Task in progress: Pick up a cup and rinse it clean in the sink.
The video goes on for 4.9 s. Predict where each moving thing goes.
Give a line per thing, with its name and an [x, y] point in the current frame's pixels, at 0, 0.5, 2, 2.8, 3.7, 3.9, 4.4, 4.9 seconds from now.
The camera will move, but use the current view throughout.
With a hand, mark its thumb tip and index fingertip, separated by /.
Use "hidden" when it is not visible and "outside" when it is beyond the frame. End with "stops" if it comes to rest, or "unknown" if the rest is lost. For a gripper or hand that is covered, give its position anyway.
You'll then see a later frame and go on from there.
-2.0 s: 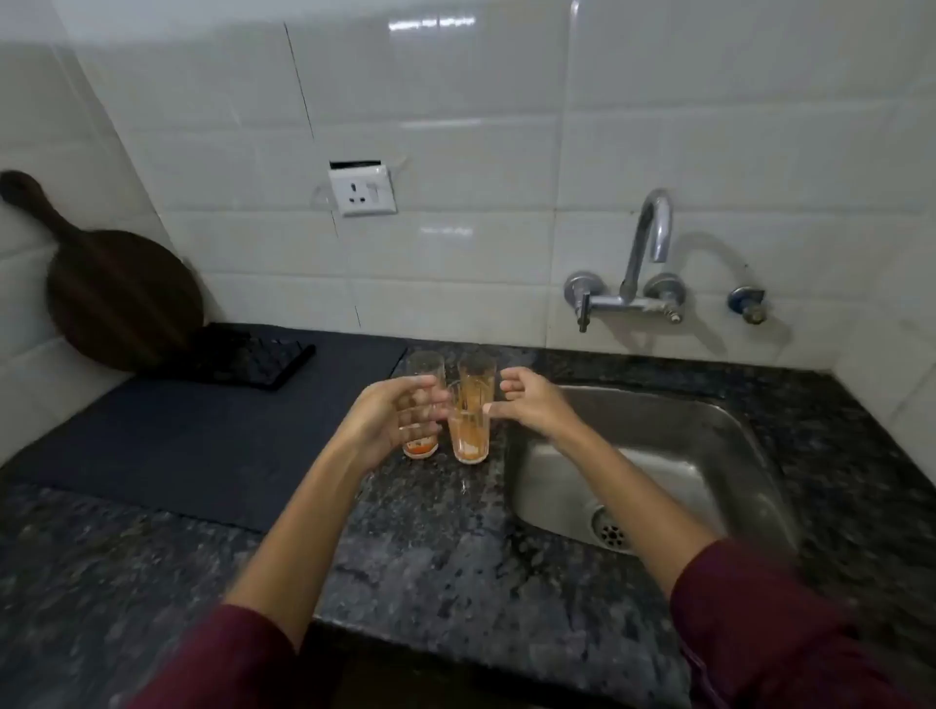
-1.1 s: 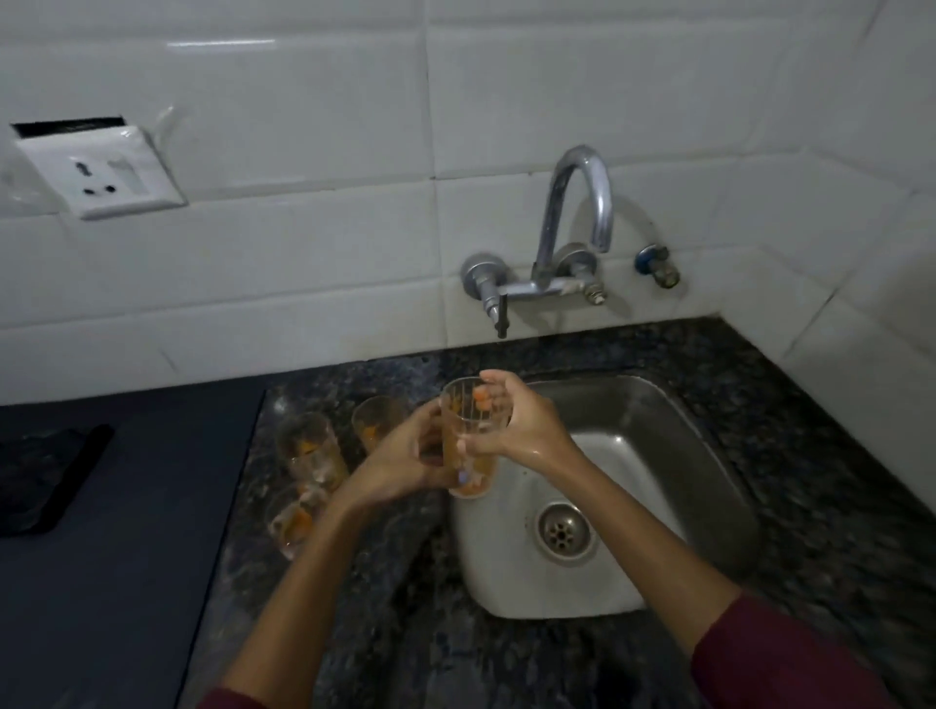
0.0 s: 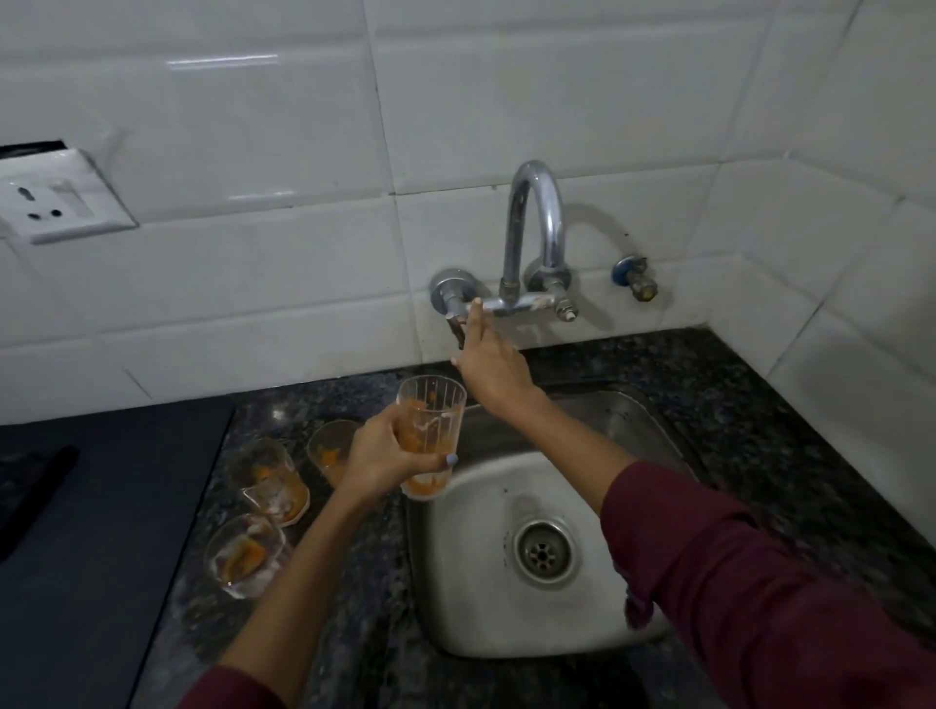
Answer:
tall ribbed clear glass: [429, 434] [516, 445] [502, 406] [502, 441] [523, 440] [514, 432] [516, 505] [518, 520]
left hand: [456, 458]/[429, 413] [539, 476]/[519, 430] [472, 388]/[478, 393] [482, 411]/[503, 422] [494, 411]/[511, 425] [482, 408]/[509, 421] [503, 447]/[545, 483] [527, 473]/[552, 499]
right hand: [462, 354]/[480, 299] [569, 433]/[551, 405] [503, 429]/[478, 413] [541, 455]/[512, 449] [531, 478]/[495, 455] [543, 456]/[511, 445] [532, 482]/[528, 471] [535, 490]/[531, 479]

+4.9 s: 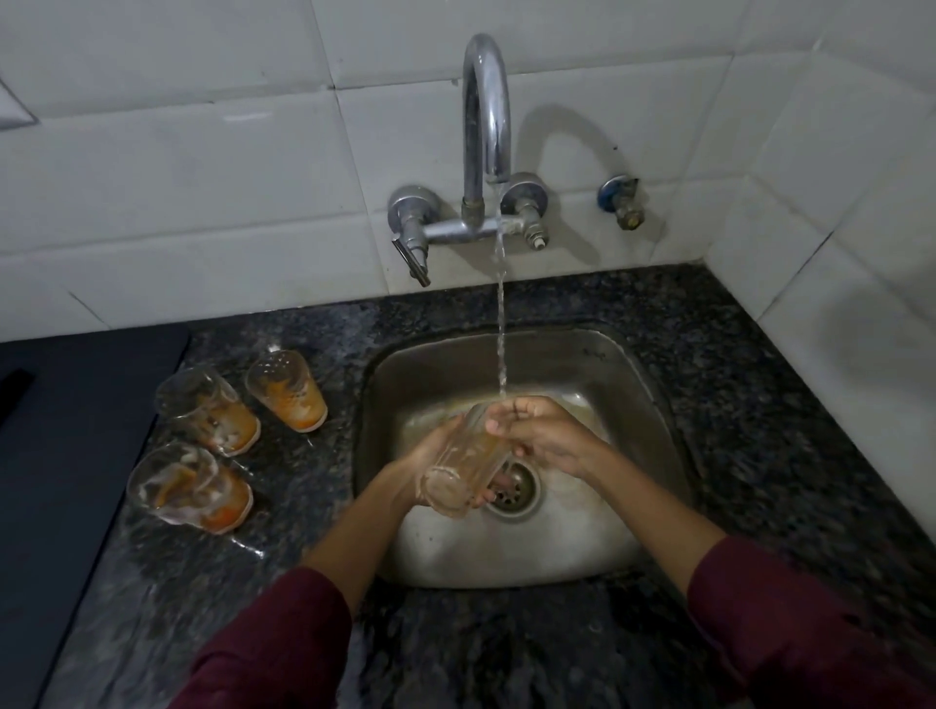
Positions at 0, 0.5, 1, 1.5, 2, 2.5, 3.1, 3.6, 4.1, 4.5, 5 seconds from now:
tall ribbed clear glass: [467, 459] [493, 420] [490, 402] [491, 391] [492, 394] [497, 397] [498, 394] [500, 403] [497, 472] [487, 423] [492, 394]
left hand: [480, 412]/[507, 439] [525, 408]/[505, 382] [519, 418]/[502, 370] [517, 406]/[509, 364] [519, 409]/[502, 356] [534, 406]/[488, 347] [530, 392]/[502, 345] [531, 397]/[493, 354] [529, 442]/[526, 463] [509, 404]/[478, 376] [474, 319]/[472, 357]
right hand: [485, 429]/[483, 418] [499, 364]/[490, 374] [502, 348]/[491, 357] [508, 335]/[498, 344] [513, 337]/[502, 347] [505, 340]/[495, 355] [511, 327]/[499, 343] [500, 331]/[492, 347] [513, 419]/[509, 427] [506, 403]/[506, 358] [470, 443]/[503, 327]

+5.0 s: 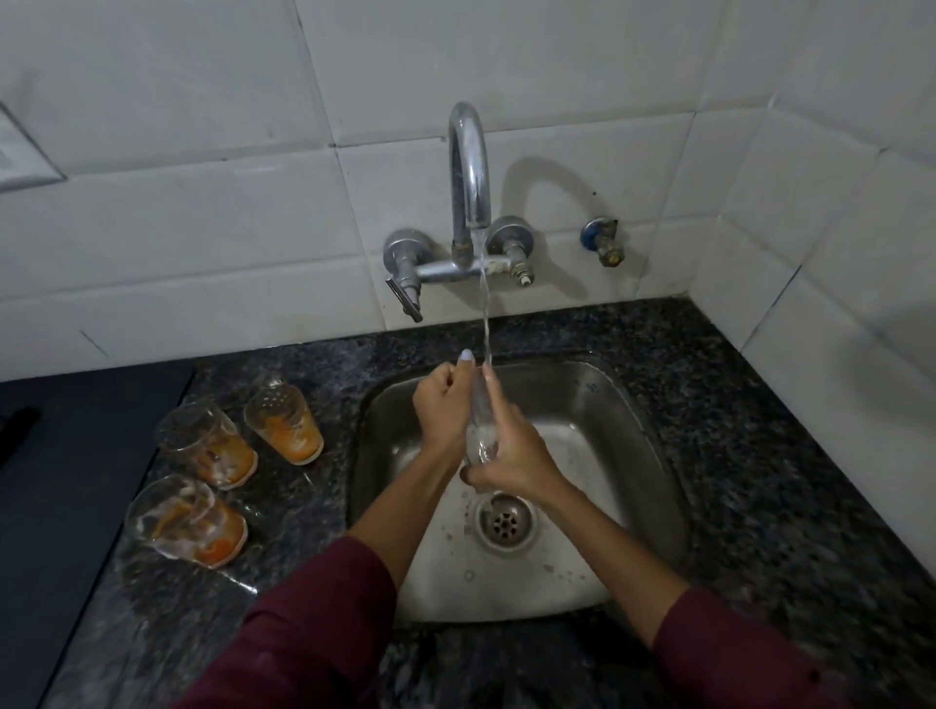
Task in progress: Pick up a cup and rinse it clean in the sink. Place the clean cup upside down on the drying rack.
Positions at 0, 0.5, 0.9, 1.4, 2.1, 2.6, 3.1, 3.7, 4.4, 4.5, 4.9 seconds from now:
tall ribbed clear glass: [481, 424] [482, 421] [483, 415] [489, 414] [477, 428] [524, 410] [541, 434] [439, 398] outside outside outside
left hand: [464, 353]/[462, 388] [468, 348]/[478, 382] [455, 347]/[465, 377] [481, 332]/[482, 360] [509, 454]/[455, 372] [477, 361]/[445, 362] [413, 299]/[400, 293] [446, 451]/[429, 383] outside outside outside
right hand: [461, 473]/[491, 359] [458, 472]/[492, 360] [464, 457]/[481, 373] [484, 428]/[473, 386] [474, 480]/[467, 417] [533, 455]/[503, 393] [546, 455]/[548, 392] [386, 421]/[412, 327] outside outside outside

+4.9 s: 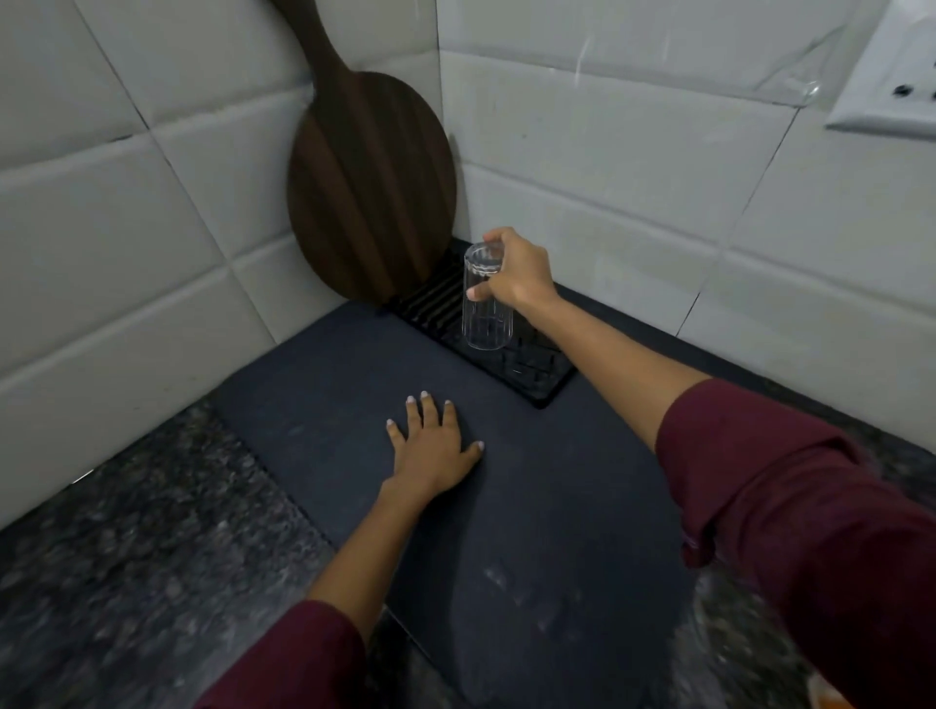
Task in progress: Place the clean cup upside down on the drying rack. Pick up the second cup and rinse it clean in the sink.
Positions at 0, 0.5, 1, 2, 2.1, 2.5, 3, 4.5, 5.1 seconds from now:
short clear glass: [893, 708] [893, 708] [893, 708] outside outside outside outside outside outside
left hand: [481, 439]/[444, 396] [482, 442]/[448, 401] [844, 678]/[801, 556] outside outside outside outside outside outside
right hand: [463, 297]/[486, 241] [472, 307]/[499, 240] outside outside outside outside outside outside outside

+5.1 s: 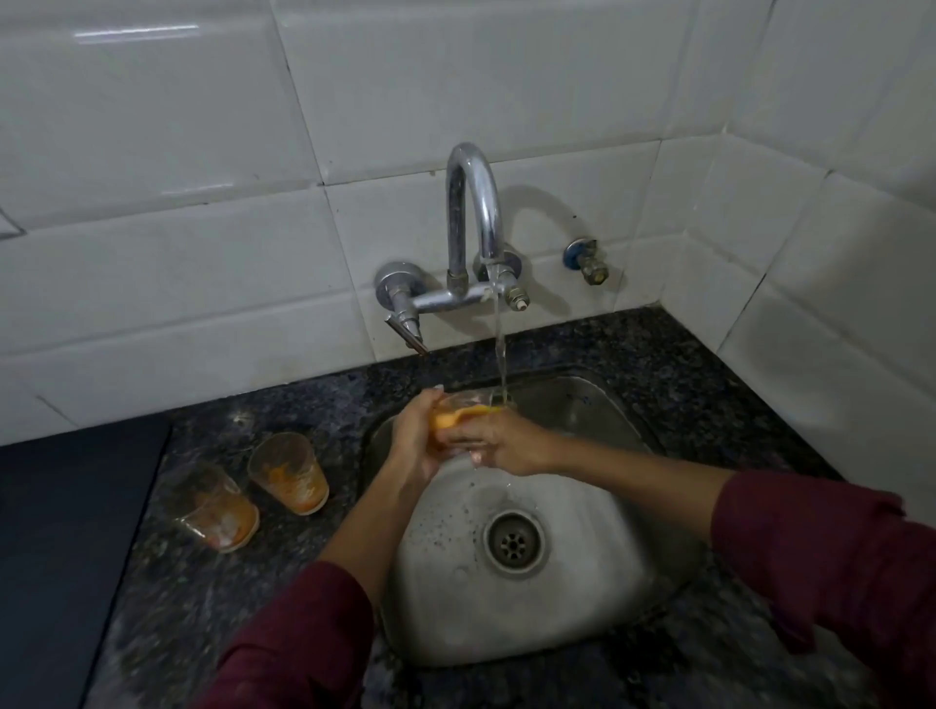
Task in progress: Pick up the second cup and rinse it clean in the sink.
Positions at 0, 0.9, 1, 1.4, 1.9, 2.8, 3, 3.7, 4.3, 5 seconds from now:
short clear glass: [468, 421] [471, 434] [476, 438] [487, 493] [478, 535] [502, 467] [500, 467] [493, 460] [491, 464] [493, 475]
left hand: [446, 390]/[461, 400] [449, 401]/[458, 410] [452, 407]/[462, 414] [469, 469]/[480, 481] [486, 487]/[492, 516] [534, 479]/[508, 432] [525, 485]/[522, 450] [524, 477]/[509, 439] [522, 463]/[513, 430] [524, 467]/[500, 423]
right hand: [477, 456]/[445, 439] [477, 470]/[441, 443] [494, 470]/[463, 460] [502, 494]/[495, 484] [493, 508]/[490, 502] [513, 419]/[499, 437] [512, 418]/[501, 437] [513, 414]/[501, 432] [509, 412]/[500, 433] [500, 425]/[490, 442]

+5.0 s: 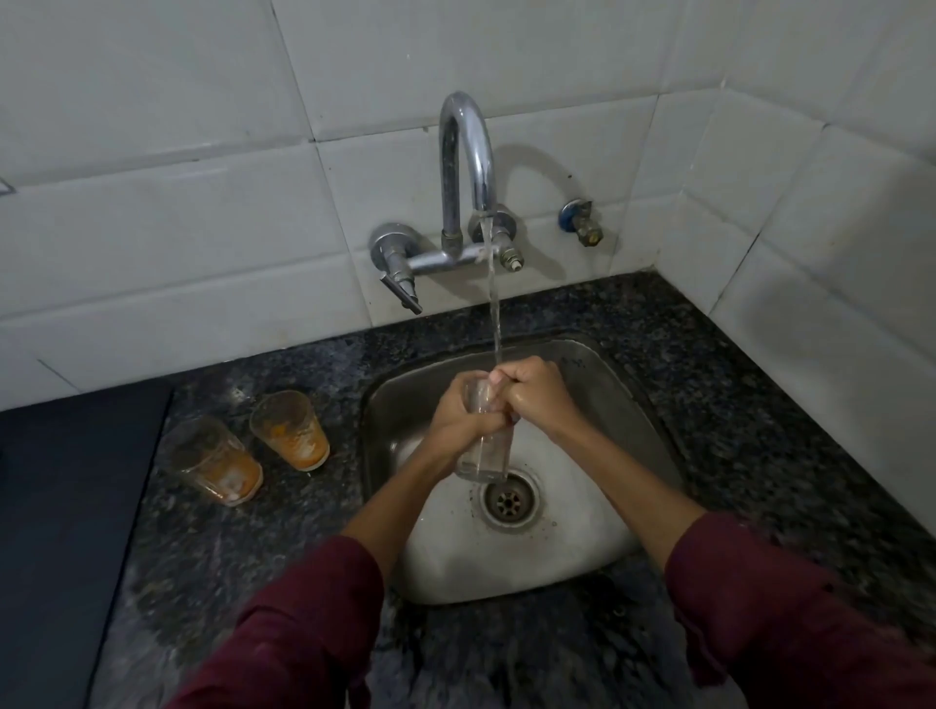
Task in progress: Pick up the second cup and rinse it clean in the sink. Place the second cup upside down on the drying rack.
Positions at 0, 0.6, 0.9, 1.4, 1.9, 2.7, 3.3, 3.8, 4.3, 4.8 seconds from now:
short clear glass: [487, 428] [501, 480] [501, 421] [510, 406] [508, 402] [545, 447] [495, 419] [299, 354] outside outside
left hand: [517, 420]/[494, 380] [490, 413]/[511, 445] [476, 375]/[492, 389] [475, 369]/[475, 375] [482, 359]/[491, 364] [411, 306]/[394, 285] [516, 459]/[479, 426] [304, 420]/[278, 383] outside outside
right hand: [495, 381]/[484, 396] [515, 424]/[504, 415] [486, 458]/[510, 377] [494, 429]/[487, 359] [489, 409]/[478, 366] [541, 486]/[533, 417] [473, 441]/[473, 356] [279, 371]/[306, 321] outside outside

